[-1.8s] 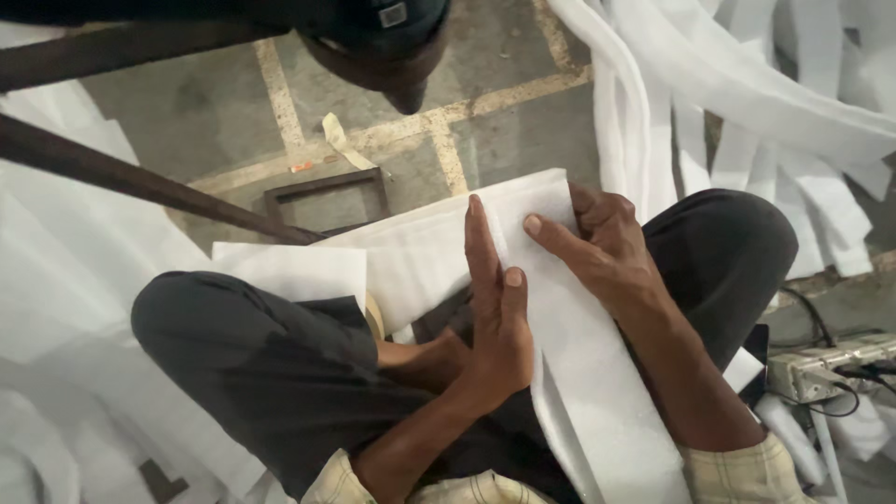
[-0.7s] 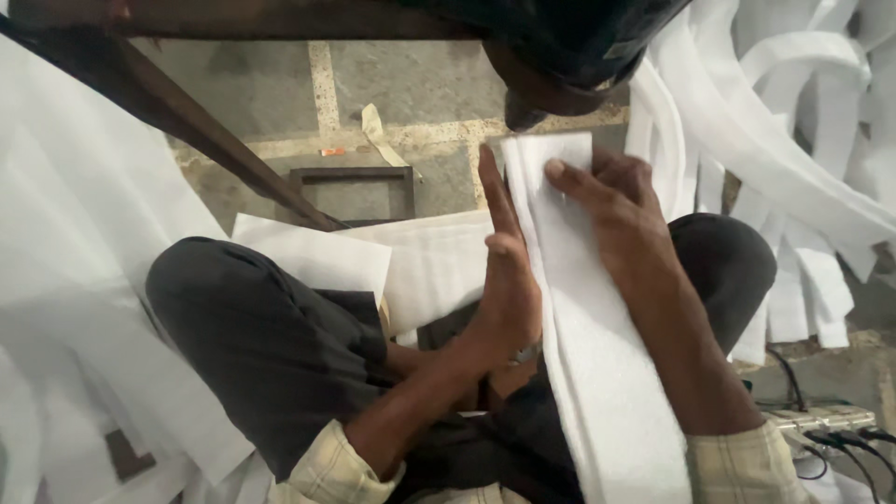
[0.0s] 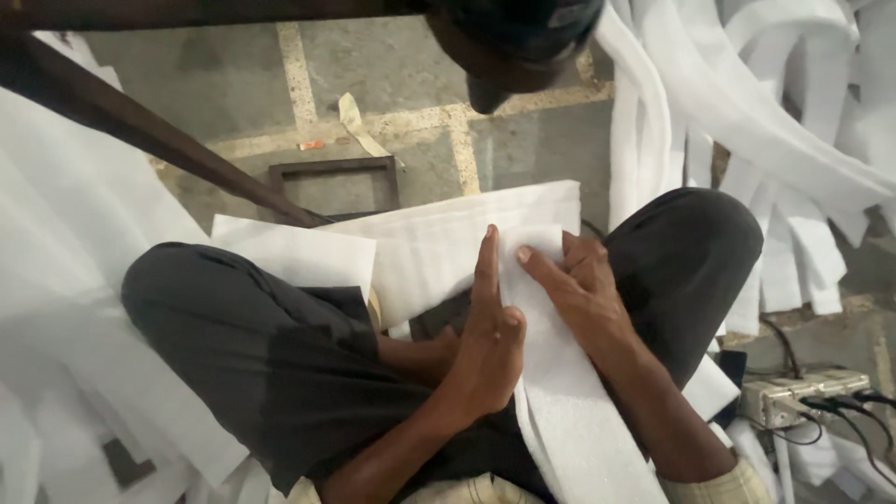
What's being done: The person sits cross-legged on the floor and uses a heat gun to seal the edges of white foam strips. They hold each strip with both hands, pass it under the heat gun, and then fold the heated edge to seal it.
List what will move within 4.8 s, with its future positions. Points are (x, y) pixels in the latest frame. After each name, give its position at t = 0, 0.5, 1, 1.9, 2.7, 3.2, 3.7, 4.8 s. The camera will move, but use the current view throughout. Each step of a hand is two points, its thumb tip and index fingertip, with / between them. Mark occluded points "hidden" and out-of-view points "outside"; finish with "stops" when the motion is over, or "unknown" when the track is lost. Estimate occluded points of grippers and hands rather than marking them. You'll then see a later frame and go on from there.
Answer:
long white double-layer foam strip: (577, 413) (579, 439) (581, 439) (565, 405) (577, 337) (606, 400) (617, 409) (593, 379)
left hand: (512, 311)/(485, 238) (512, 341)/(485, 253) (517, 340)/(486, 251) (489, 313)/(485, 271) (489, 209)/(488, 185) (557, 291)/(559, 262) (583, 314)/(576, 279) (538, 308)/(525, 271)
right hand: (520, 253)/(519, 265) (518, 259)/(536, 249) (533, 260)/(511, 264) (528, 256)/(536, 210) (520, 146)/(525, 115) (620, 212)/(577, 200) (617, 235)/(588, 206) (720, 478)/(752, 382)

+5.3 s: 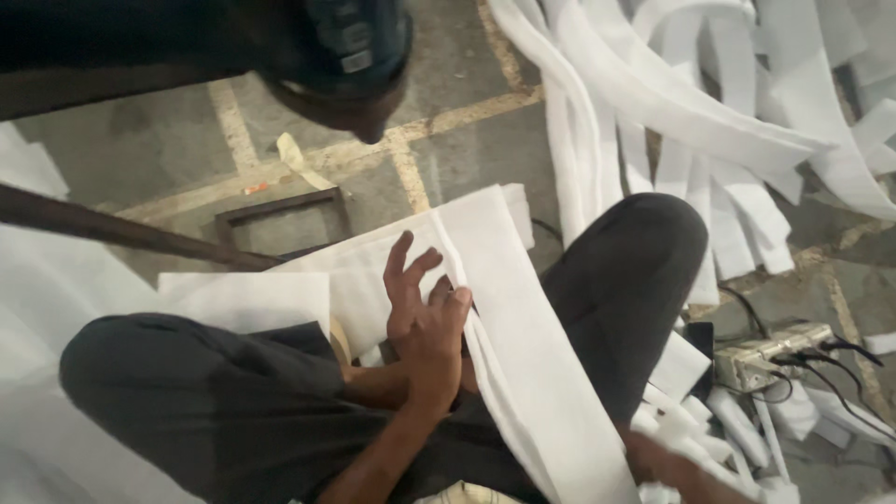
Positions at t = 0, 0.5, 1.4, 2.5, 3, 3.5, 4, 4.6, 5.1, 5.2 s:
long white double-layer foam strip: (539, 378) (578, 327) (587, 284) (515, 322) (680, 283) (625, 292) (641, 265) (575, 286) (540, 298) (530, 308)
left hand: (464, 294)/(443, 262) (479, 278)/(486, 249) (573, 269)/(619, 265) (443, 174)/(479, 181) (558, 189)/(582, 181) (654, 198)/(648, 191) (644, 210)/(656, 195) (411, 331)/(461, 331) (380, 188)/(408, 193) (428, 234)/(409, 232)
right hand: (608, 453)/(603, 390) (638, 392)/(622, 355) (560, 221)/(532, 191) outside/(632, 477) (710, 333)/(658, 324) (669, 346)/(618, 339) (714, 343)/(666, 311) (627, 321)/(610, 287) (525, 240)/(518, 196) (526, 317)/(503, 252)

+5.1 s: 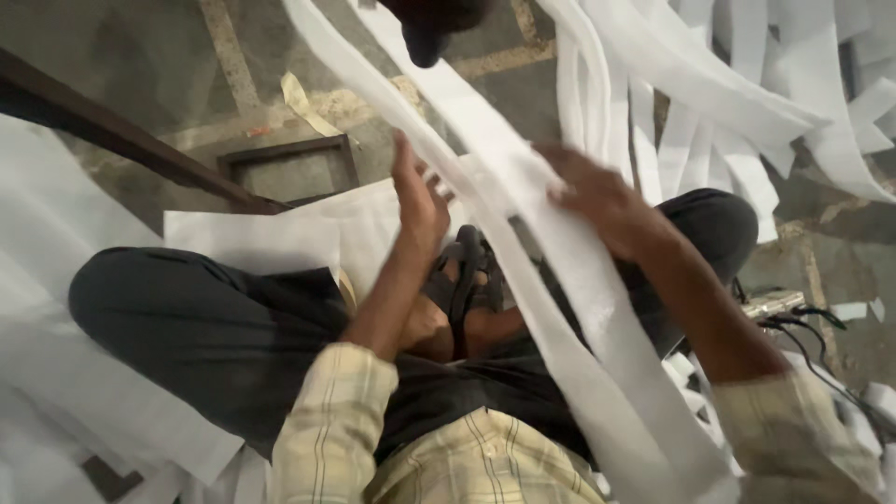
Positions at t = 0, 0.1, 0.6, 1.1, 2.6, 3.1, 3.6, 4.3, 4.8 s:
long white double-layer foam strip: (553, 252) (545, 260) (540, 284) (538, 309) (514, 281) (522, 292) (513, 284) (514, 275) (513, 221)
left hand: (396, 135)/(420, 144) (445, 184)/(420, 183) (470, 207)/(452, 190) (486, 284)/(460, 244) (449, 231)/(430, 194) (452, 238)/(422, 209) (443, 239)/(419, 210) (429, 250)/(410, 196) (353, 160)/(379, 86)
right hand: (549, 191)/(540, 149) (548, 265)/(527, 203) (519, 210)/(508, 179) (532, 272)/(510, 244) (484, 223)/(469, 184) (484, 219)/(467, 185) (475, 218)/(460, 185) (472, 209)/(456, 178) (477, 122)/(448, 84)

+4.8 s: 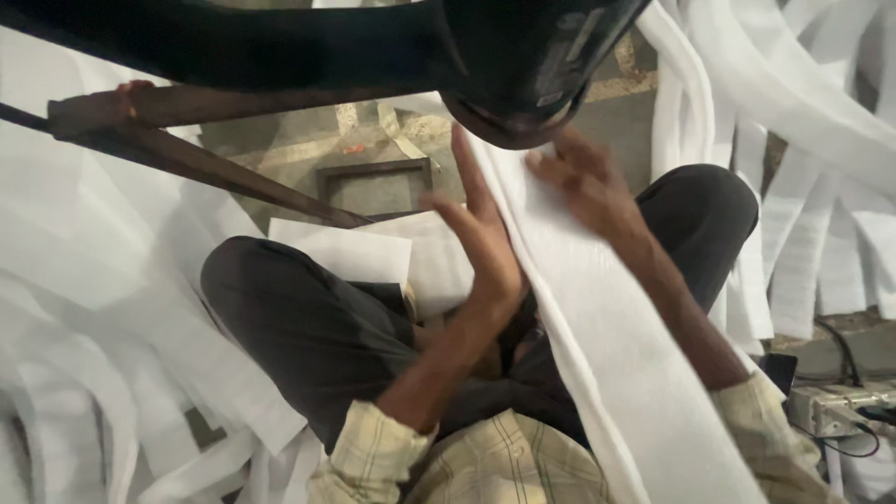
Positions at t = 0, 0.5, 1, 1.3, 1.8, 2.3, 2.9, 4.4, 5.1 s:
long white double-layer foam strip: (574, 273) (569, 248) (585, 315) (591, 323) (578, 319) (583, 259) (594, 274) (590, 335) (591, 328)
left hand: (427, 203)/(461, 131) (467, 153)/(442, 104) (521, 217)/(487, 197) (510, 222)/(486, 203) (497, 248)/(492, 218) (504, 209)/(490, 171) (534, 249)/(512, 207) (561, 318)/(539, 286) (559, 318)/(538, 284)
right hand: (550, 172)/(527, 133) (514, 122)/(508, 115) (528, 213)/(520, 194) (529, 224)/(519, 208) (557, 251)/(543, 238) (555, 159)/(549, 145) (557, 195)/(538, 180) (573, 278)/(559, 262) (573, 275)/(558, 261)

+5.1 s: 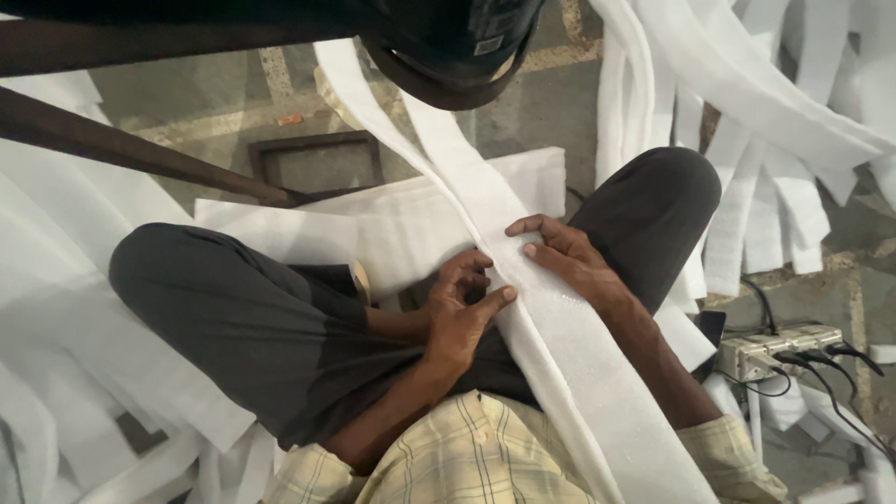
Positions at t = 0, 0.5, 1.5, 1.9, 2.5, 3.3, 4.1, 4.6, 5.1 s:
long white double-layer foam strip: (543, 301) (539, 295) (522, 285) (524, 282) (524, 285) (526, 258) (517, 248) (530, 287) (533, 299)
left hand: (513, 293)/(491, 259) (507, 300)/(486, 264) (488, 272)/(444, 221) (495, 270)/(436, 223) (492, 264)/(448, 220) (406, 222)/(426, 134) (467, 148)/(412, 118) (489, 200)/(444, 172) (481, 238)/(454, 201)
right hand: (525, 249)/(510, 236) (527, 252)/(509, 242) (545, 281)/(517, 265) (510, 251)/(509, 201) (505, 248)/(496, 198) (492, 177)/(486, 128) (472, 143)/(475, 94) (496, 200)/(490, 160) (515, 215)/(496, 186)

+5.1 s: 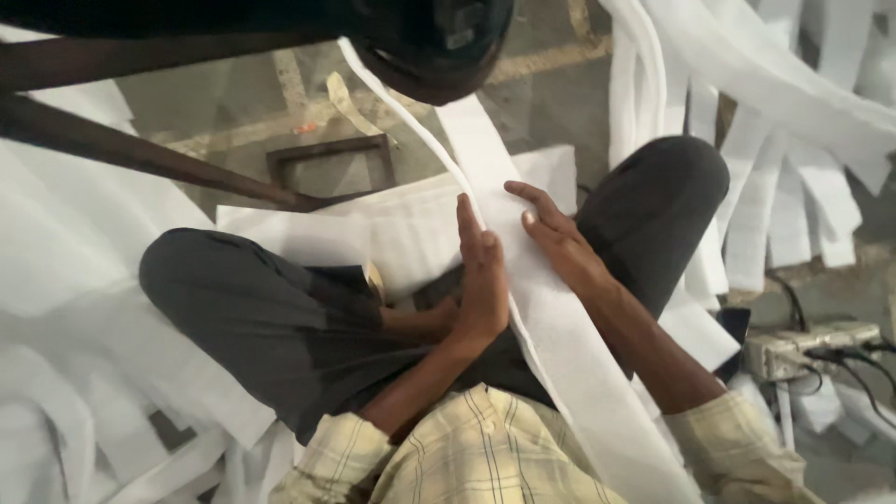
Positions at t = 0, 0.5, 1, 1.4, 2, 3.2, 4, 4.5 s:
long white double-layer foam strip: (543, 294) (551, 298) (558, 282) (558, 284) (553, 275) (540, 261) (512, 243) (526, 295)
left hand: (489, 234)/(463, 200) (498, 223)/(471, 184) (509, 243)/(472, 199) (505, 231)/(476, 192) (491, 205)/(474, 167) (439, 240)/(450, 164) (410, 178)/(403, 116) (489, 225)/(444, 195)
right hand: (523, 212)/(503, 183) (583, 271)/(548, 263) (551, 234)/(539, 176) (543, 223)/(534, 177) (541, 217)/(529, 167) (518, 198)/(511, 143) (479, 145)/(464, 93) (498, 225)/(487, 180)

